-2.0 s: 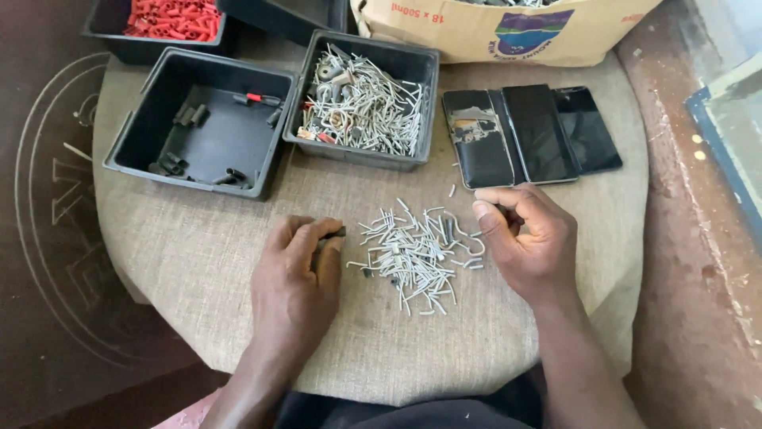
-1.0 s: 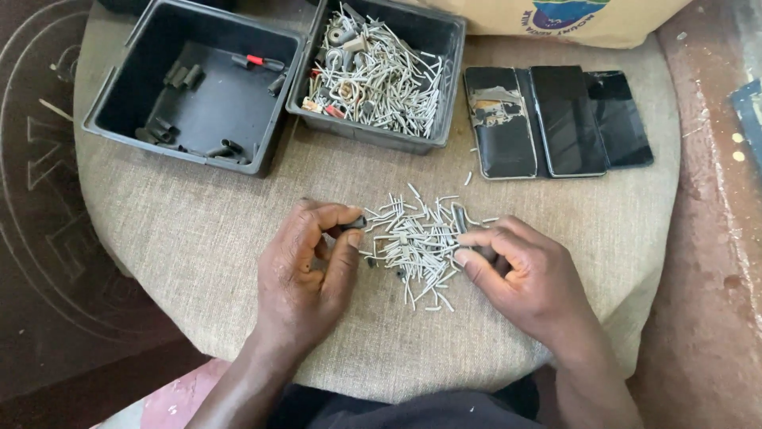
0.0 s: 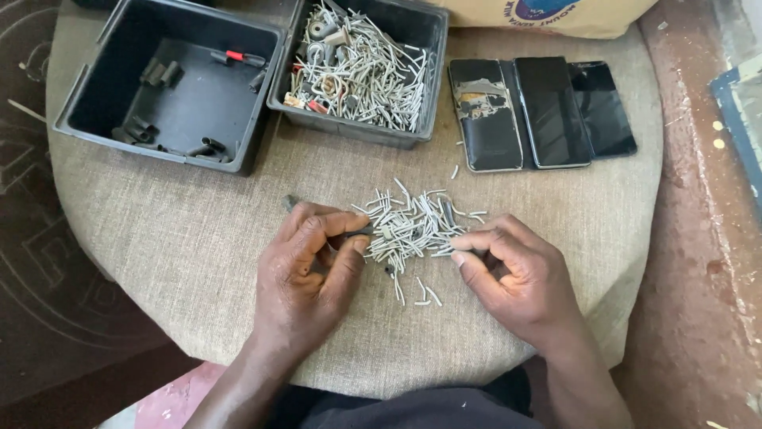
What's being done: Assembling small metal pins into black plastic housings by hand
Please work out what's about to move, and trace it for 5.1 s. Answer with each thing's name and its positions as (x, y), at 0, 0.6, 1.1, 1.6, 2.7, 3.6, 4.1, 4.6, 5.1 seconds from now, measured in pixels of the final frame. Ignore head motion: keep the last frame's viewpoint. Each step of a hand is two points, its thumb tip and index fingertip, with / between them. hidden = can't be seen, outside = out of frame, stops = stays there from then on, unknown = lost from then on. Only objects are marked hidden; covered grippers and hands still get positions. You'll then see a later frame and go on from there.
pile of small metal pins: (408, 230) (403, 232) (395, 238) (402, 237) stops
curved metal hook: (474, 216) (443, 196) (457, 203) (473, 211) stops
left hand: (363, 238)/(365, 220) (359, 237)/(361, 219) (361, 237)/(361, 217) (359, 237)/(361, 219) (353, 235)/(355, 208) (355, 235)/(355, 206) (354, 235)/(356, 207) (360, 238)/(360, 218) (359, 239)/(361, 219)
right hand: (458, 257)/(454, 244) (425, 264)/(425, 250) (421, 245)/(405, 232) (445, 246)/(446, 247) (398, 184)/(405, 193) (467, 248)/(462, 242) (440, 267)/(435, 263) (459, 267)/(456, 264) (431, 275)/(429, 269)

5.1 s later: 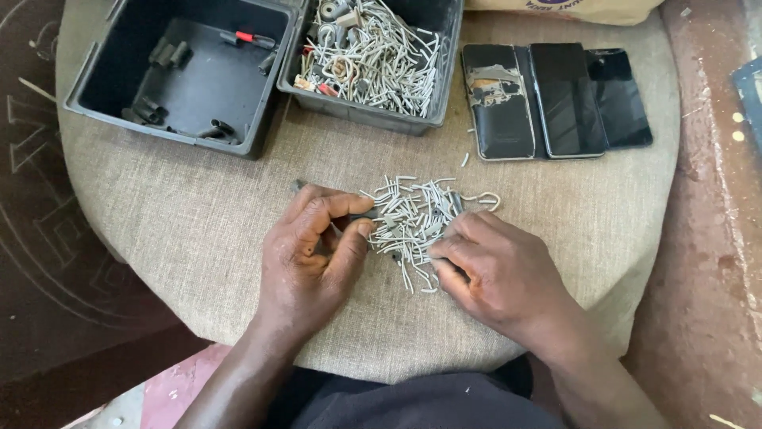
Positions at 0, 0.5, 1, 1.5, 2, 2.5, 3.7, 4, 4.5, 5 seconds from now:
black plastic housing: (363, 214) (363, 215) (386, 234) (388, 240) (389, 237) (377, 233) (358, 218) (365, 220) (369, 221) (361, 218)
small metal pin: hidden (469, 229) (430, 239) (404, 240) (407, 240) (390, 235) (381, 219) (386, 222) hidden hidden
small metal pin: hidden hidden hidden hidden hidden hidden hidden (427, 224) (410, 226) (401, 219)
left hand: (368, 223)/(370, 203) (367, 222)/(369, 205) (388, 249)/(393, 221) (387, 251)/(395, 227) (388, 254)/(396, 223) (367, 244)/(380, 217) (346, 229)/(357, 202) (354, 233)/(363, 205) (362, 234)/(371, 208) (354, 229)/(359, 202)
right hand: (438, 262)/(437, 256) (480, 237)/(481, 240) (456, 250)/(437, 231) (414, 249)/(406, 231) (403, 253)/(403, 224) (394, 259)/(394, 236) (442, 242)/(431, 220) (436, 234)/(431, 217) (438, 236)/(431, 226) (427, 227)/(419, 214)

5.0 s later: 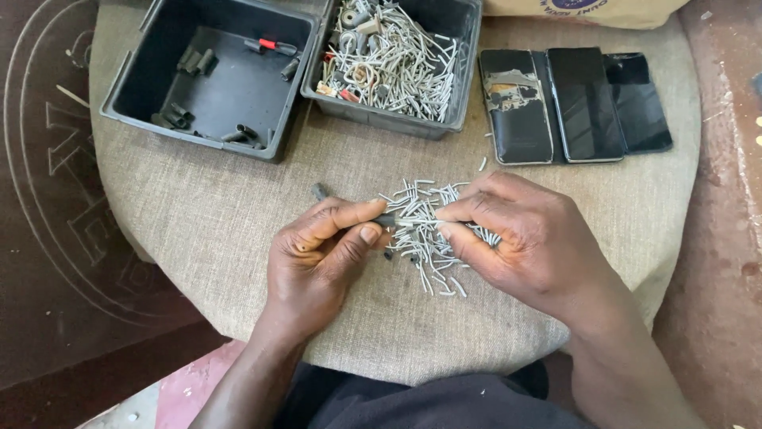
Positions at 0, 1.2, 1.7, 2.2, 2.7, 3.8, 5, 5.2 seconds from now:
black plastic housing: (383, 220) (386, 221) (374, 209) (370, 208) (369, 207) (374, 210) (377, 212) (381, 215)
pile of small metal pins: (429, 235) (429, 235) (429, 235) (424, 236) (414, 238) (426, 244) stops
left hand: (376, 231)/(381, 205) (382, 233)/(386, 207) (364, 223)/(369, 193) (362, 223)/(367, 191) (360, 220)/(365, 189) (366, 226)/(369, 193) (368, 228)/(371, 197) (370, 229)/(375, 202)
right hand: (448, 230)/(441, 216) (431, 230)/(426, 217) (438, 198)/(422, 181) (436, 209)/(440, 211) (430, 236)/(409, 236) (429, 215)/(414, 198) (425, 224)/(413, 203) (416, 227)/(410, 198)

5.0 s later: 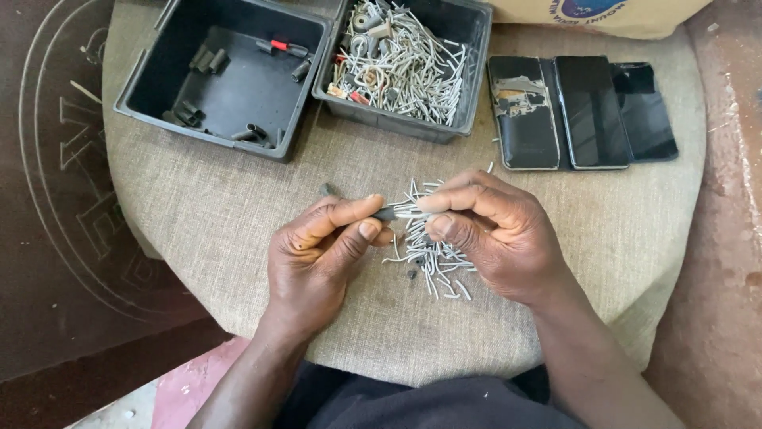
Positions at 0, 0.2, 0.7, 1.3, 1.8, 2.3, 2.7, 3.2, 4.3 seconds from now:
pile of small metal pins: (435, 248) (435, 248) (435, 248) (435, 248) (434, 233) (431, 230) (427, 226) (430, 225) (432, 237)
right hand: (432, 226)/(420, 205) (422, 229)/(417, 200) (432, 216)/(413, 199) (439, 240)/(429, 217) (454, 246)/(455, 241) (458, 255)/(460, 253) (425, 266)/(419, 248) (432, 267)/(428, 248) (458, 220)/(452, 214)

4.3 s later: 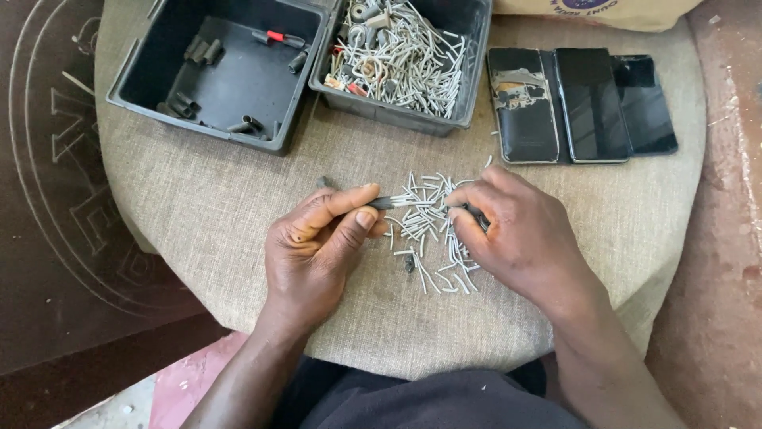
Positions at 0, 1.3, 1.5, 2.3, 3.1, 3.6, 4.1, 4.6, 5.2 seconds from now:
black plastic housing: (381, 204) (389, 211) (392, 213) (406, 231) (386, 206) (387, 206) (385, 206) (387, 206) (378, 200)
pile of small metal pins: (431, 226) (431, 226) (431, 226) (431, 226) (431, 226) (424, 227) (423, 227) (417, 224) (413, 223)
small metal pin: (445, 209) (415, 210) (411, 213) (423, 228) hidden hidden hidden hidden hidden
left hand: (371, 217)/(372, 187) (381, 221)/(386, 196) (382, 223)/(390, 195) (398, 247)/(403, 219) (379, 220)/(380, 192) (380, 220)/(381, 191) (378, 218)/(379, 191) (379, 219)/(380, 192) (370, 213)/(372, 183)
right hand: (458, 213)/(451, 207) (443, 224)/(424, 208) (435, 222)/(416, 208) (438, 237)/(426, 223) (438, 230)/(432, 221) (435, 228)/(440, 230) (447, 229)/(448, 232) (429, 235)/(424, 229) (409, 237)/(412, 226)

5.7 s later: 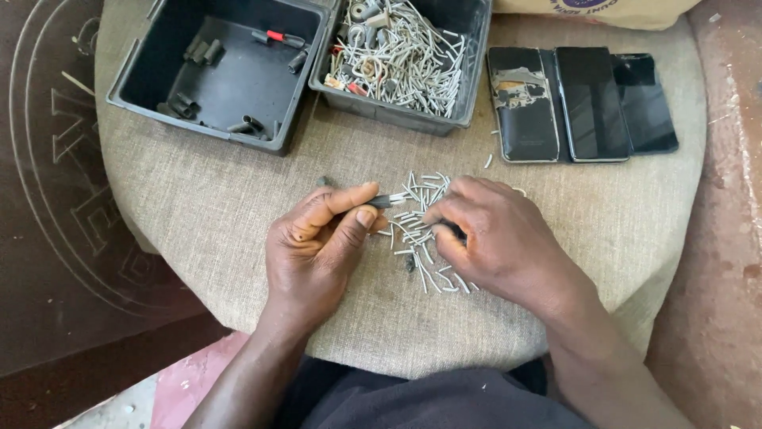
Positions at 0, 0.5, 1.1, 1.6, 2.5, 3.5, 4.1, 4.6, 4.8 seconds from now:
black plastic housing: (379, 201) (380, 202) (382, 205) (390, 207) (392, 210) (398, 217) (394, 216) (401, 223) (408, 231)
pile of small metal pins: (420, 226) (417, 229) (415, 229) (436, 234) stops
small metal pin: hidden hidden hidden (435, 211) (414, 211) (412, 219) (424, 217) (422, 221) (426, 230)
left hand: (371, 216)/(372, 185) (372, 216)/(373, 187) (372, 218)/(376, 189) (383, 221)/(384, 194) (382, 221)/(388, 194) (388, 226)/(395, 202) (382, 224)/(392, 200) (390, 234)/(398, 207) (398, 244)/(407, 220)
right hand: (444, 229)/(431, 221) (422, 225)/(413, 211) (417, 228)/(408, 223) (457, 214)/(450, 220) (435, 218)/(418, 207) (425, 225)/(414, 213) (441, 226)/(446, 219) (435, 224)/(427, 213) (437, 238)/(428, 219)

